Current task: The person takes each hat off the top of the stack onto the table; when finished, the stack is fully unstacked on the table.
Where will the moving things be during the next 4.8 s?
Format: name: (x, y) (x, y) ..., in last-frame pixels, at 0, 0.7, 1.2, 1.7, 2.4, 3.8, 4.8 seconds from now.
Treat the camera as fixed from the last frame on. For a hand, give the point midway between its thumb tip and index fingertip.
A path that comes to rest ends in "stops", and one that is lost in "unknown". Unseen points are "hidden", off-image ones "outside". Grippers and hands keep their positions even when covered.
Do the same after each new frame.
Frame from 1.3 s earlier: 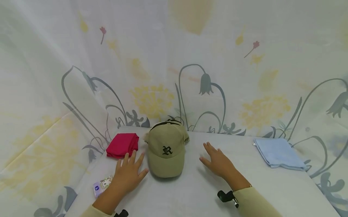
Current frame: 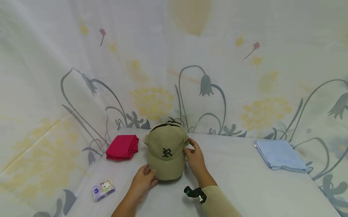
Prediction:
olive green cap with black gothic R: (166, 152) (166, 153) (172, 155) (182, 157) (197, 157) (210, 154) (208, 152)
left hand: (154, 166) (155, 168) (163, 170) (172, 173) (185, 171) (202, 168) (201, 167)
right hand: (188, 142) (188, 144) (195, 145) (205, 148) (220, 148) (230, 150) (226, 148)

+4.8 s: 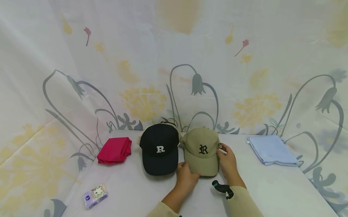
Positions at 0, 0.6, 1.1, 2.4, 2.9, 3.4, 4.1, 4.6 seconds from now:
left hand: (195, 167) (194, 166) (194, 167) (192, 176) (178, 166) (154, 157) (145, 163) (146, 163)
right hand: (220, 146) (219, 147) (221, 148) (204, 148) (195, 148) (189, 145) (183, 143) (179, 142)

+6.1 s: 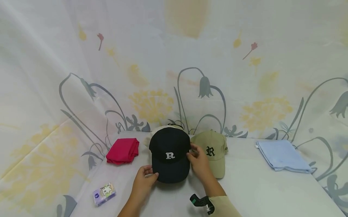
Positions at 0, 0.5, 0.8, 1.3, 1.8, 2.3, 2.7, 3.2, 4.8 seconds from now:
black cap with white R: (170, 156) (177, 160) (182, 161) (194, 162) (208, 164) (223, 166) (237, 167) (243, 165) (245, 161)
left hand: (157, 169) (163, 173) (169, 174) (179, 174) (191, 176) (205, 177) (218, 177) (224, 175) unknown
right hand: (190, 148) (197, 153) (203, 152) (215, 155) (229, 159) (245, 163) (258, 165) (264, 164) (262, 158)

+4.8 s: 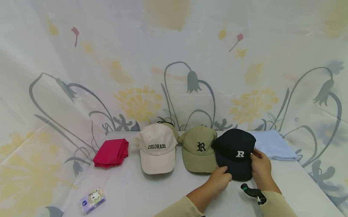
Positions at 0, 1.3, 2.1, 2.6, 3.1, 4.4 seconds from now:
right hand: (252, 150) (249, 148) (219, 148) (206, 149) (192, 149) (178, 143)

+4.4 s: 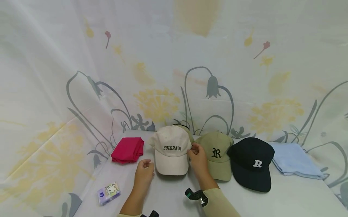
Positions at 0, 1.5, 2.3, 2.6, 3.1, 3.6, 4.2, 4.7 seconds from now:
cream COLORADO cap: (172, 149) (173, 152) (182, 158) (189, 163) (203, 171) (218, 178) (240, 186) (258, 193)
left hand: (153, 161) (161, 165) (169, 172) (175, 176) (187, 184) (201, 190) (220, 198) (237, 206)
right hand: (192, 146) (192, 149) (203, 155) (209, 158) (223, 166) (239, 172) (261, 181) unknown

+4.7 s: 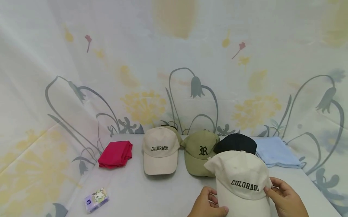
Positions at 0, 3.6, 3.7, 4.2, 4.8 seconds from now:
cream COLORADO cap: (242, 186) (250, 194) stops
left hand: (223, 199) (237, 213) (233, 210) (203, 194) (169, 173)

